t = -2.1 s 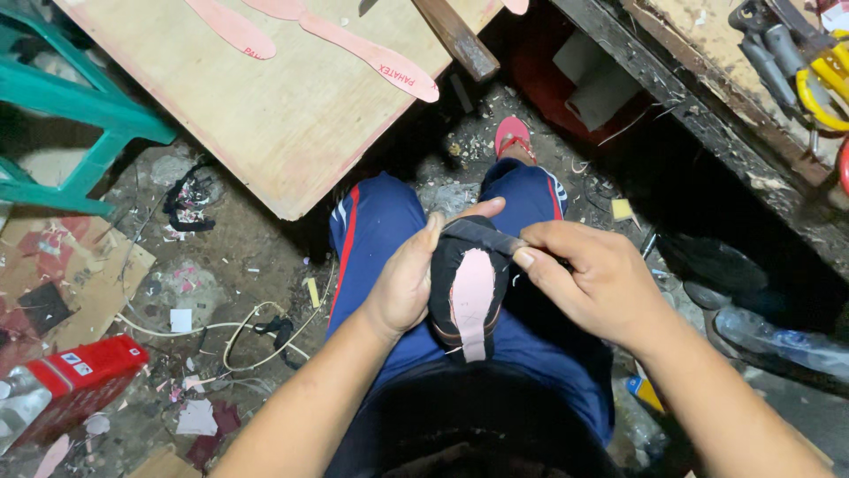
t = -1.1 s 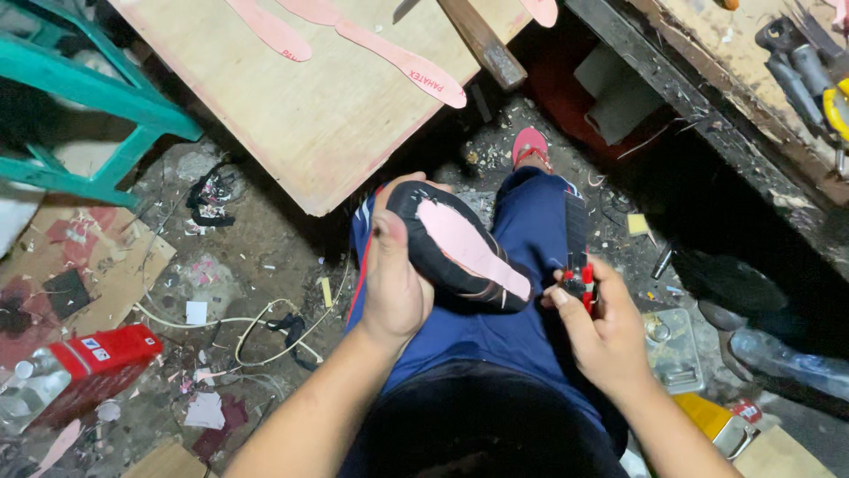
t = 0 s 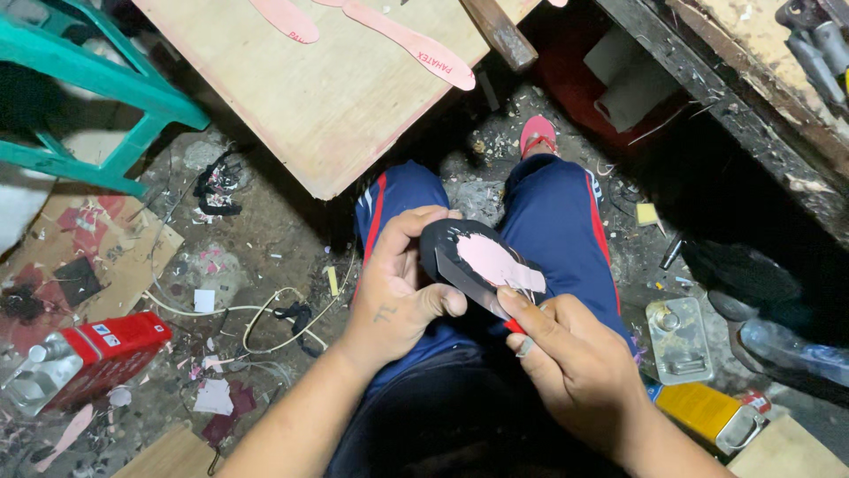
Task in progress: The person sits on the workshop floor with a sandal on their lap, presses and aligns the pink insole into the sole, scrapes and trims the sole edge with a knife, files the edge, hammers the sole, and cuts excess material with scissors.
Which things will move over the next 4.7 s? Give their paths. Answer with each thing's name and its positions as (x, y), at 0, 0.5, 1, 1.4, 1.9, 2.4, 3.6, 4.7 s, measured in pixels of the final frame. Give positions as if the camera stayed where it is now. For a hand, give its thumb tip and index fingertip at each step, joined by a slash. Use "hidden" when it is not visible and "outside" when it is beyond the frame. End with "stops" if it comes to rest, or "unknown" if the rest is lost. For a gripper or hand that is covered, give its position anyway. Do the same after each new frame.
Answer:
black shoe with pink insole: (479, 262) (479, 265) (477, 264) (477, 265) (498, 265) (496, 270) stops
red utility knife: (511, 321) (502, 314) (509, 320) (521, 332) (558, 312) (546, 341) (579, 267) (602, 249)
left hand: (462, 304)/(442, 219) (465, 302)/(440, 225) (460, 304)/(434, 229) (458, 294)/(437, 222) (492, 312)/(470, 230) (498, 312)/(466, 238) (498, 325)/(484, 232) (501, 324)/(498, 232)
right hand: (515, 343)/(503, 295) (507, 338)/(499, 291) (510, 340)/(501, 293) (524, 354)/(515, 308) (571, 343)/(561, 281) (555, 360)/(540, 311) (539, 287)/(544, 267) (531, 284)/(552, 252)

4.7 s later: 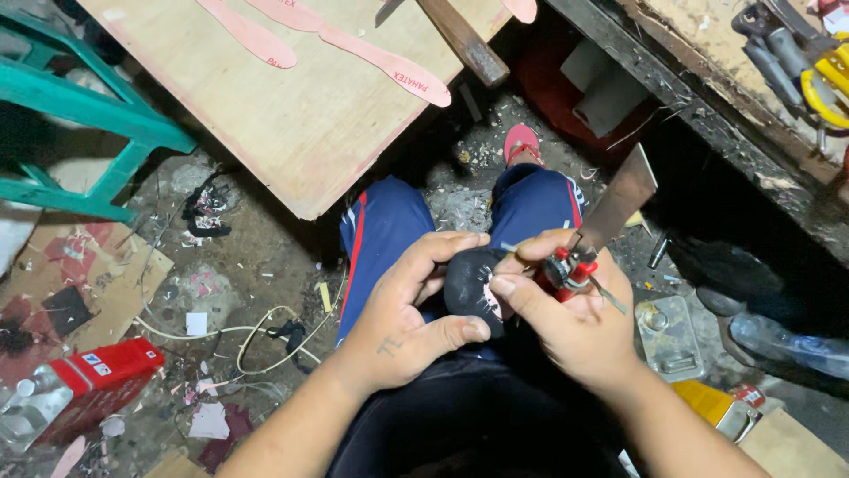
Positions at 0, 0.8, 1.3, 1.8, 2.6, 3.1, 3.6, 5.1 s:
black shoe with pink insole: (478, 288) (449, 287) (448, 288) (451, 291) (468, 291) (471, 291) (496, 282) (474, 228)
red utility knife: (578, 256) (523, 266) (526, 264) (526, 263) (554, 216) (543, 216) (606, 195) (842, 20)
left hand: (482, 336)/(475, 245) (393, 192)/(457, 175) (395, 194)/(458, 172) (399, 195)/(459, 173) (437, 201)/(491, 186) (480, 236)/(500, 206) (541, 258)/(537, 180) (529, 263)/(538, 180)
right hand: (512, 294)/(531, 261) (529, 289)/(513, 245) (529, 283)/(510, 244) (531, 291)/(519, 240) (508, 252)/(530, 209) (504, 243)/(518, 225) (558, 219)/(577, 208) (485, 99)/(510, 58)

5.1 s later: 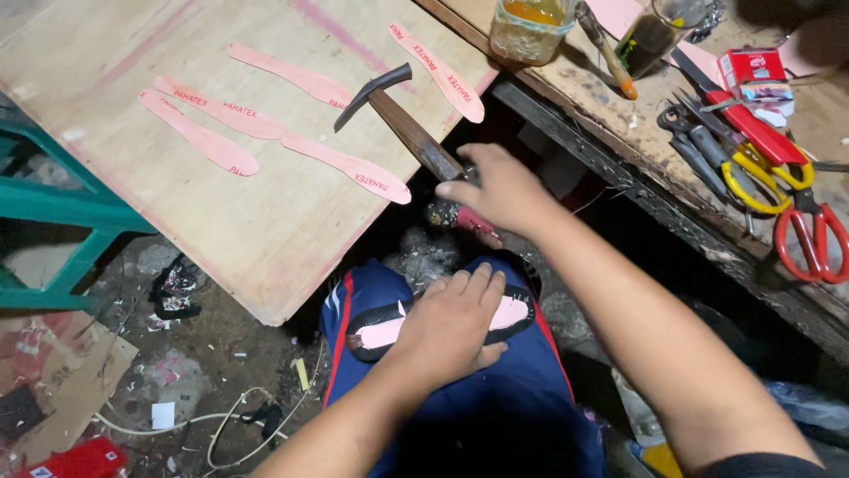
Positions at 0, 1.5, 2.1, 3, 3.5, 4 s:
black shoe with pink insole: (442, 323) (443, 322) (439, 326) (293, 334) (247, 319) (344, 345)
wooden-handled hammer: (406, 130) (651, 366) (569, 356) (419, 153) (389, 159) (389, 159)
left hand: (499, 355)/(499, 273) (506, 360)/(500, 287) (502, 363)/(492, 299) (287, 298)/(261, 293) (217, 302)/(210, 308) (255, 348)/(267, 326)
right hand: (444, 192)/(465, 152) (609, 395)/(607, 392) (553, 390)/(568, 378) (429, 181)/(440, 142) (350, 398)/(335, 332) (470, 315)/(420, 327)

